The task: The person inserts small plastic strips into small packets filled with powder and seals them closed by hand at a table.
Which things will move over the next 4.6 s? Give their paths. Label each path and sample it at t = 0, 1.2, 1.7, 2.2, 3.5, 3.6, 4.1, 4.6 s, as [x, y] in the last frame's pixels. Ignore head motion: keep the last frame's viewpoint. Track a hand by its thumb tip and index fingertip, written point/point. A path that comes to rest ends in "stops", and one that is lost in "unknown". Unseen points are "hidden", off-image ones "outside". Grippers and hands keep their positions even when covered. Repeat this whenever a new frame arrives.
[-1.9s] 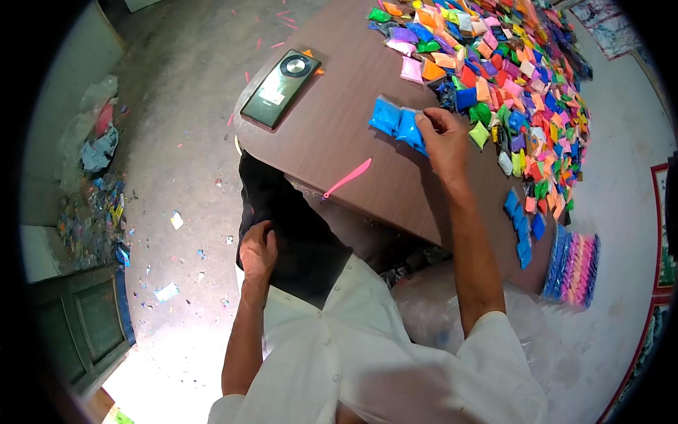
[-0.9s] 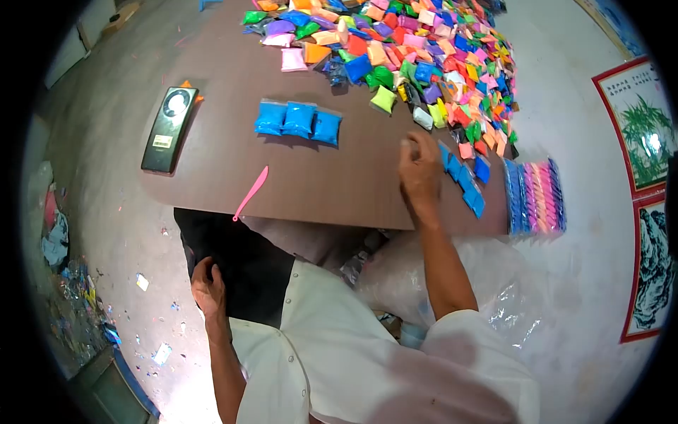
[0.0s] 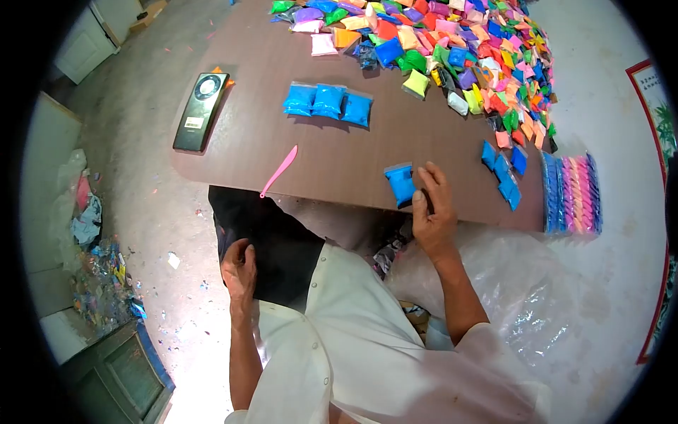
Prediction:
pink plastic knife: [280, 171] [286, 168] [292, 182] [342, 191] [399, 195] [382, 186] [374, 178] [356, 168]
blue packet: [402, 184] [398, 187] [395, 186] [396, 187] [392, 188] [394, 190] [389, 196] [396, 191]
left hand: [249, 246]/[245, 239] [279, 176]/[277, 169] [283, 189]/[283, 184] [334, 211]/[339, 196] [396, 210]/[393, 215] [377, 197]/[374, 201] [370, 178]/[364, 180] [344, 168]/[342, 169]
right hand: [420, 193]/[420, 173] [413, 194]/[417, 182] [402, 204]/[405, 184] [403, 203]/[415, 185] [401, 209]/[409, 199] [401, 211]/[407, 202] [406, 208]/[406, 200] [419, 189]/[409, 177]

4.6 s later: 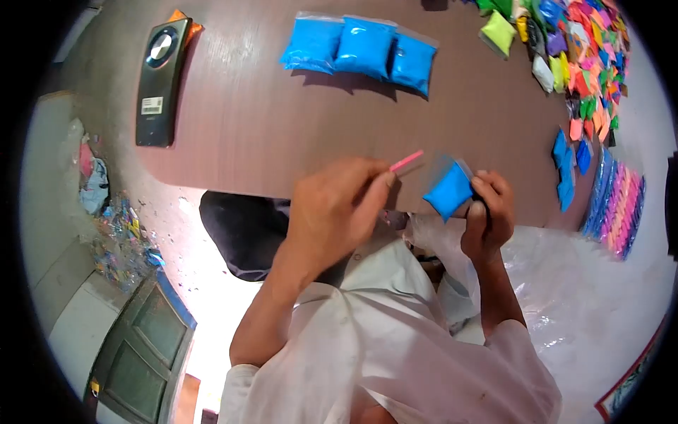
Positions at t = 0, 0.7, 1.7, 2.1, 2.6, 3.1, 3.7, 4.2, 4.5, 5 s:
pink plastic knife: [402, 163] [396, 171] [380, 299] [448, 244] [451, 180] [446, 177] [488, 201] [449, 165] [451, 141] [493, 168]
blue packet: [450, 190] [448, 200] [455, 190] [463, 215] [464, 202] [464, 202] [472, 195] [484, 210] [556, 197] [571, 206]
left hand: [386, 174]/[382, 171] [383, 186]/[377, 176] [363, 306]/[362, 292] [435, 252]/[429, 244] [441, 188]/[436, 187] [433, 185]/[428, 188] [472, 206]/[468, 208] [439, 174]/[432, 171] [445, 150]/[437, 141] [487, 176]/[482, 166]
right hand: [481, 200]/[473, 182] [451, 220]/[478, 193] [463, 208]/[468, 196] [474, 231]/[473, 227] [460, 224]/[472, 217] [461, 223]/[471, 218] [461, 223]/[469, 218] [479, 228]/[494, 217] [558, 214]/[562, 202] [579, 224]/[578, 210]

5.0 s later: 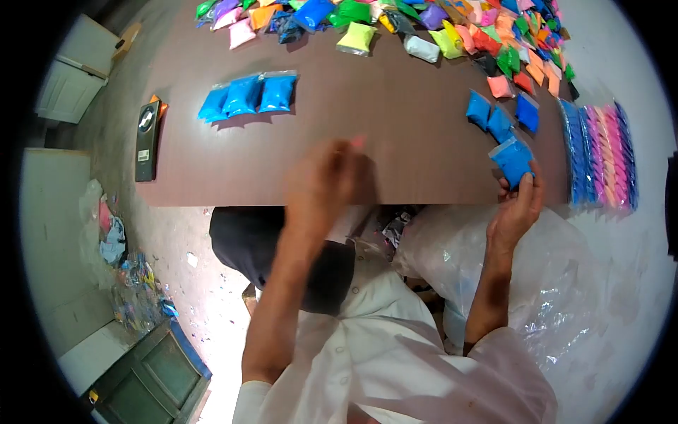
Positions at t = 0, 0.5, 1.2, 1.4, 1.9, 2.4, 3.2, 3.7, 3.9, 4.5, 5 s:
pink plastic knife: [357, 143] [465, 189] [443, 158] [428, 167] [382, 193] [395, 184] [392, 158] [412, 154] [399, 161] [397, 177] [384, 160]
blue packet: [513, 161] [531, 176] [535, 187] [510, 182] [411, 182] [405, 178] [405, 175] [411, 177] [409, 176] [403, 178] [403, 177]
left hand: [352, 152]/[347, 145] [461, 196]/[453, 193] [442, 162]/[435, 166] [455, 225]/[447, 224] [372, 200]/[366, 199] [389, 192]/[387, 184] [382, 164]/[378, 165] [406, 153]/[393, 154] [392, 166]/[384, 168] [388, 183]/[382, 185] [377, 167]/[372, 169]
right hand: [530, 176]/[527, 162] [546, 192]/[540, 186] [549, 202]/[543, 197] [527, 195]/[523, 187] [424, 191]/[428, 176] [412, 187]/[417, 171] [411, 185]/[417, 177] [412, 185]/[418, 176] [411, 182]/[417, 175] [412, 181]/[414, 166] [414, 181]/[413, 166]

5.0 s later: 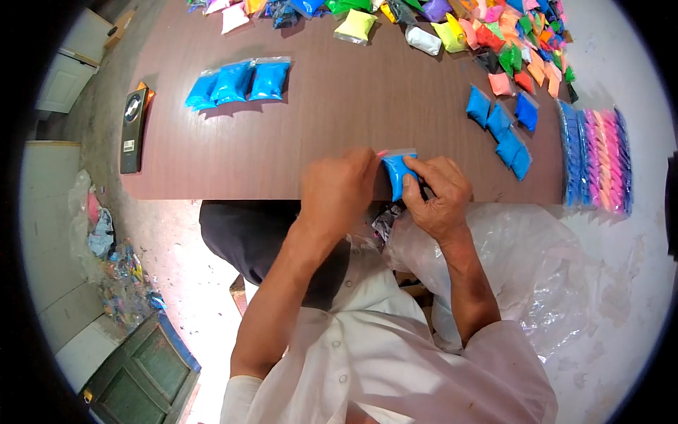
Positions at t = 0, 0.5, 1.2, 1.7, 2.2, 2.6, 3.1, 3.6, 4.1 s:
pink plastic knife: [380, 154] [396, 172] [397, 177] [402, 176] [390, 153] [362, 181] [371, 182] [362, 171] [379, 187]
blue packet: [399, 173] [400, 171] [400, 171] [405, 174] [402, 175] [400, 178] [387, 180] stops
left hand: [373, 162]/[367, 164] [387, 177]/[379, 180] [386, 184]/[380, 186] [389, 187]/[383, 185] [379, 160]/[372, 161] [352, 185]/[345, 191] [365, 192]/[360, 192] [356, 183]/[351, 187] [371, 191]/[361, 197]
right hand: [411, 177]/[411, 161] [407, 177]/[409, 162] [408, 177]/[410, 162] [408, 187]/[411, 160] [403, 190]/[410, 158] [408, 182]/[417, 160] [405, 186]/[404, 167] stops

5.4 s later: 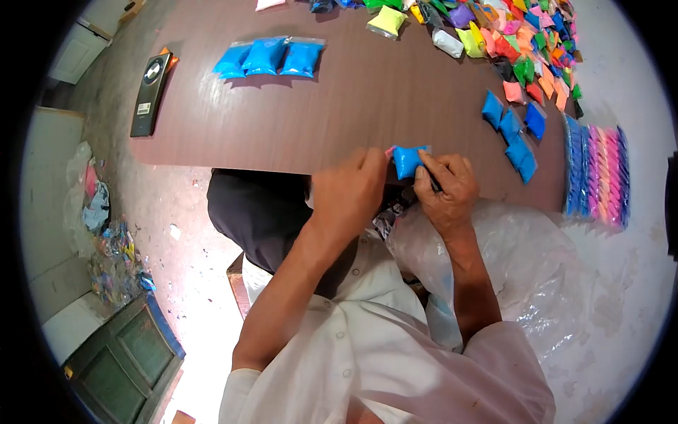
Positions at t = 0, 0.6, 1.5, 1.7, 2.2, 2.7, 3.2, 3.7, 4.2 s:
pink plastic knife: [389, 152] [398, 167] [364, 163] [345, 166] [295, 142] [272, 149] [269, 156] stops
blue packet: [409, 161] [409, 161] [412, 163] [411, 165] [402, 164] [405, 163] [405, 167] [415, 103] [381, 111]
left hand: [392, 168]/[380, 176] [388, 172]/[379, 175] [357, 171]/[352, 171] [341, 173]/[336, 174] [289, 151]/[287, 150] [267, 158]/[266, 157] [264, 166]/[261, 163] stops
right hand: [423, 172]/[424, 155] [421, 171]/[424, 155] [424, 172]/[429, 154] [413, 181]/[423, 154] [382, 199]/[407, 150] [390, 197]/[414, 155] [394, 191]/[410, 157] [405, 125]/[417, 95] [392, 128]/[379, 104]

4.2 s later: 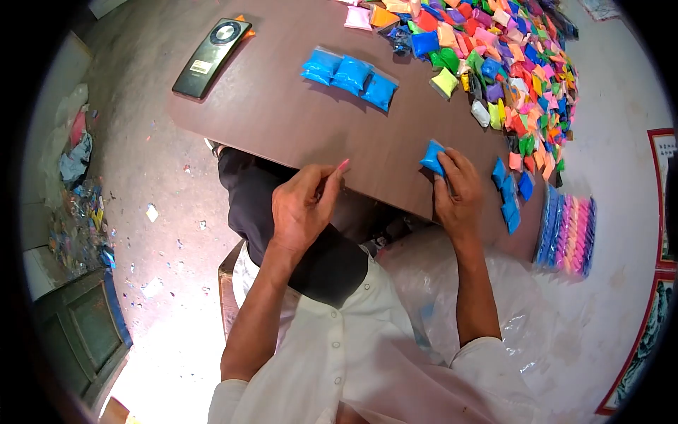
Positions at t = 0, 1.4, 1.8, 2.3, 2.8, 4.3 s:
pink plastic knife: [342, 165] [342, 165] [343, 167] [339, 173] [415, 198] [413, 186]
blue packet: [434, 158] [380, 87] stops
blue packet: [499, 173] [499, 173] [500, 171] [409, 184] [406, 185] [407, 190]
left hand: [336, 173]/[332, 173] [336, 169]/[331, 169] [339, 173]/[336, 171] [337, 179]/[334, 178] [404, 203]/[407, 197] [404, 187]/[401, 188]
right hand: [442, 174]/[441, 153] [395, 110]/[409, 79] [496, 178]/[511, 166] [418, 220]/[428, 197] [415, 216]/[421, 204] [418, 213]/[424, 204]

